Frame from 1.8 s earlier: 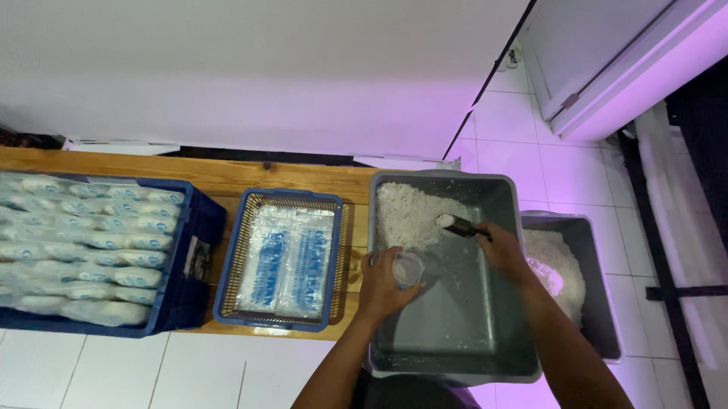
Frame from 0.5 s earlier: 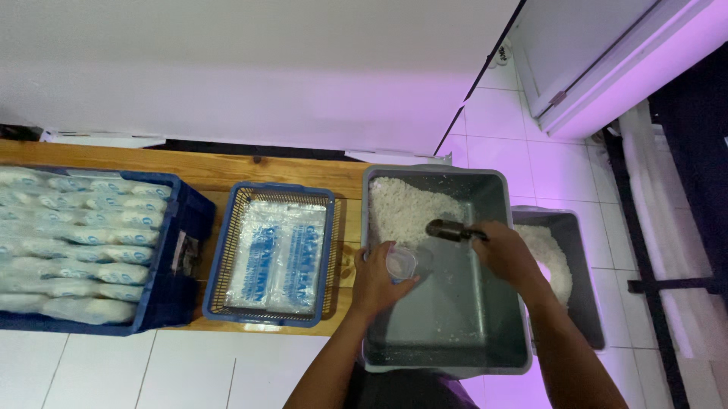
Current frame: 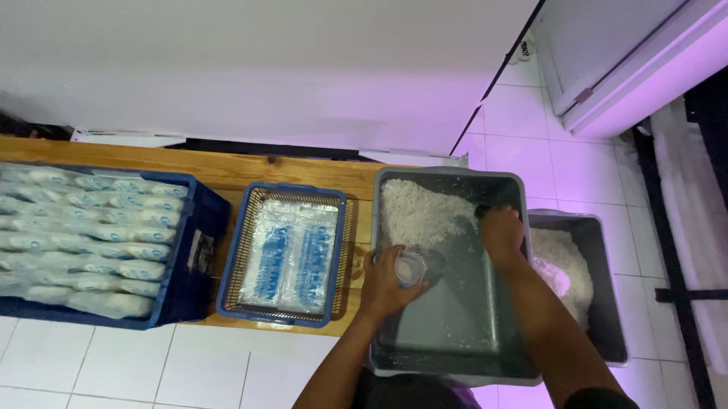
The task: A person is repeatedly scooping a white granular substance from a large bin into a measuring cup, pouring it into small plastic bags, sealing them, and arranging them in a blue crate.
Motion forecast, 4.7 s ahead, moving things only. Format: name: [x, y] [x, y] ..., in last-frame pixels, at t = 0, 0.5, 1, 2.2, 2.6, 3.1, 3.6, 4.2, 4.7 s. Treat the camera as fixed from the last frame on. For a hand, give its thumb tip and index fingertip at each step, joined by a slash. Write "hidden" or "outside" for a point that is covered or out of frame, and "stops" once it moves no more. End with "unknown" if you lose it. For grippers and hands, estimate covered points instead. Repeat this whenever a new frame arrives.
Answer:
black scoop: [482, 212] [462, 215] [469, 234] [468, 245] [439, 228] [464, 243] [426, 257] [448, 262] [433, 238]
right hand: [487, 217]/[498, 217] [473, 220]/[476, 217] [496, 237]/[487, 228] [479, 255]/[484, 258] [450, 236]/[451, 230] [488, 247]/[481, 237] [446, 258]/[447, 255] [460, 272]/[464, 267] [446, 245]/[447, 242]

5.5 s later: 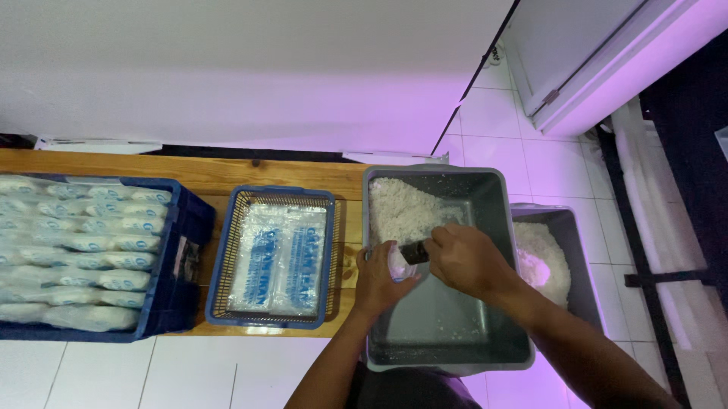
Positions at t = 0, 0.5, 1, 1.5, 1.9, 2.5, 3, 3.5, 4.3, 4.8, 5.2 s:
black scoop: [415, 252] [461, 239] [426, 217] [455, 228] [424, 247] [458, 237] [412, 226] [457, 230] [426, 245] [451, 232] [421, 220]
right hand: [424, 251]/[436, 253] [472, 251]/[479, 247] [435, 223]/[436, 219] [473, 234]/[470, 227] [439, 251]/[443, 247] [468, 245]/[475, 240] [420, 232]/[422, 228] [476, 237]/[471, 227] [447, 253]/[447, 242] [460, 239]/[463, 237] [429, 227]/[431, 223]

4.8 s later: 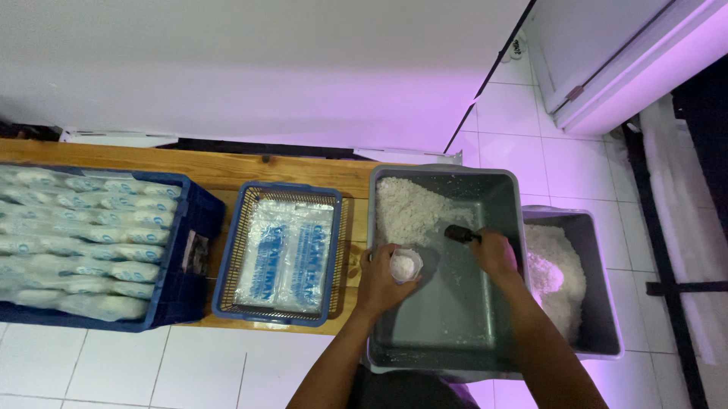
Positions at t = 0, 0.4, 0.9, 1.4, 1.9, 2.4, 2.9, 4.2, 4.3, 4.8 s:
black scoop: [462, 234] [431, 222] [464, 235] [426, 258] [454, 247] [483, 274] stops
clear plastic bag with blue print: [405, 266] [403, 266] [408, 265] [406, 266] [406, 265] [408, 262] [428, 290] [445, 273] [446, 271] [449, 285]
left hand: [418, 280]/[397, 250] [416, 279]/[396, 250] [421, 279]/[398, 248] [421, 278]/[399, 247] [418, 280]/[399, 249] [419, 281]/[400, 247] [439, 317]/[434, 275] [457, 295]/[445, 263] [461, 301]/[450, 268] [462, 316]/[459, 291]
right hand: [471, 241]/[474, 239] [440, 228]/[442, 223] [486, 241]/[480, 229] [446, 259]/[449, 257] [469, 260]/[465, 248] [410, 276]/[409, 276] [459, 276]/[456, 274] [458, 326]/[442, 285] [432, 322]/[429, 287] [431, 334]/[429, 286]

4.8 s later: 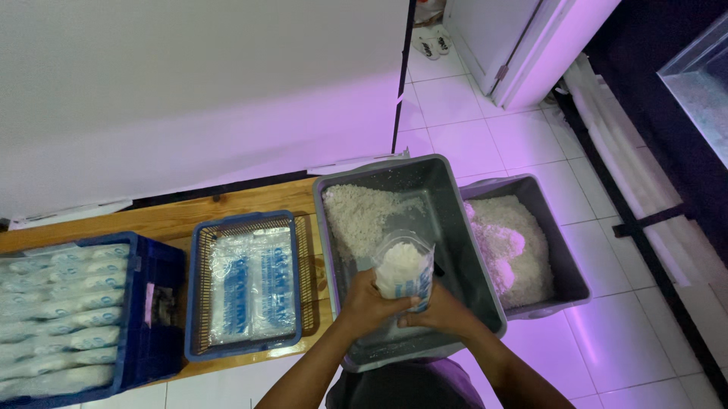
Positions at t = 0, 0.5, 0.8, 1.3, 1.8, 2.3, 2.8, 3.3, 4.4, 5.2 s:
clear plastic bag with blue print: [404, 274] [395, 270] [392, 273] [394, 274] [391, 272] [391, 273] [387, 279] [386, 280] [392, 288] [392, 288]
left hand: [418, 299]/[412, 277] [409, 290]/[402, 265] [401, 273]/[395, 256] [402, 284]/[393, 260] [394, 275]/[386, 255] [394, 293]/[387, 252] [394, 291]/[390, 268] [396, 286]/[395, 270] [399, 276]/[395, 262] [385, 243]/[386, 252]
right hand: [398, 325]/[390, 281] [397, 294]/[399, 296] [394, 315]/[385, 288] [396, 309]/[384, 291] [397, 323]/[388, 296] [388, 295]/[380, 281] [385, 307]/[376, 287] [386, 298]/[378, 290] [395, 290]/[389, 294] [393, 275]/[386, 267]

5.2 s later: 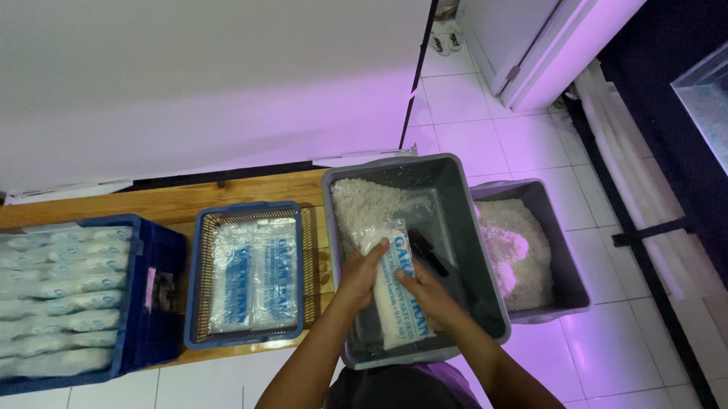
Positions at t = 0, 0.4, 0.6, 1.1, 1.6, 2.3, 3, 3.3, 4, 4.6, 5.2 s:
clear plastic bag with blue print: [396, 285] [392, 274] [389, 271] [388, 273] [389, 283] [396, 263] [396, 282] [391, 280] [389, 278] [389, 283] [388, 276]
left hand: [393, 239]/[392, 248] [396, 229]/[391, 230] [398, 233]/[390, 232] [392, 233]/[383, 228] [398, 252]/[391, 248] [405, 283]/[394, 241] [406, 287]/[404, 262] [401, 288]/[393, 267] [398, 283]/[393, 265] [400, 283]/[397, 268] [397, 275]/[392, 266]
right hand: [398, 272]/[390, 263] [387, 259]/[382, 254] [383, 258]/[381, 248] [381, 257]/[378, 249] [382, 271]/[379, 268] [393, 277]/[399, 246] [390, 249]/[375, 236] [382, 246]/[379, 242] [442, 208]/[435, 211] [399, 257]/[394, 215] [389, 248]/[382, 220]

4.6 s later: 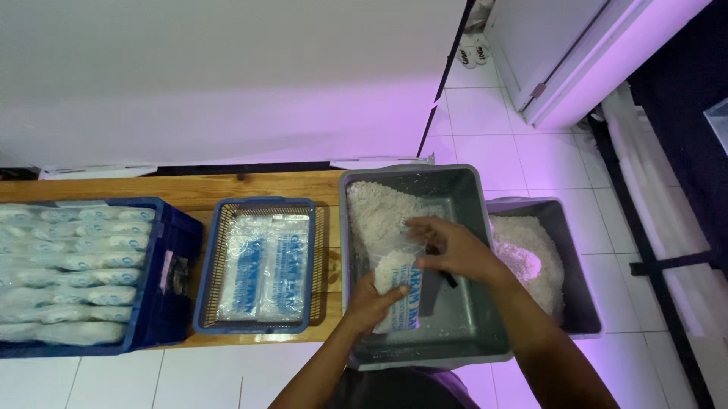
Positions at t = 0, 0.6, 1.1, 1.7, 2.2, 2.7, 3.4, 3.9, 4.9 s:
clear plastic bag with blue print: [398, 287] [398, 281] [363, 284] [269, 303] [273, 304] [275, 303] [238, 309] [216, 317] [212, 307]
left hand: [410, 289]/[407, 274] [407, 281]/[402, 271] [371, 280]/[373, 260] [282, 303]/[287, 291] [287, 301]/[291, 287] [286, 301]/[291, 286] [252, 301]/[257, 289] [235, 309]/[242, 299] [236, 298]/[244, 289]
right hand: [410, 262]/[409, 220] [401, 253]/[397, 225] [347, 261]/[351, 255] [277, 267]/[280, 263] [284, 267]/[285, 268] [280, 265]/[284, 269] [231, 271]/[236, 266] [215, 272]/[213, 275] [188, 261]/[187, 267]

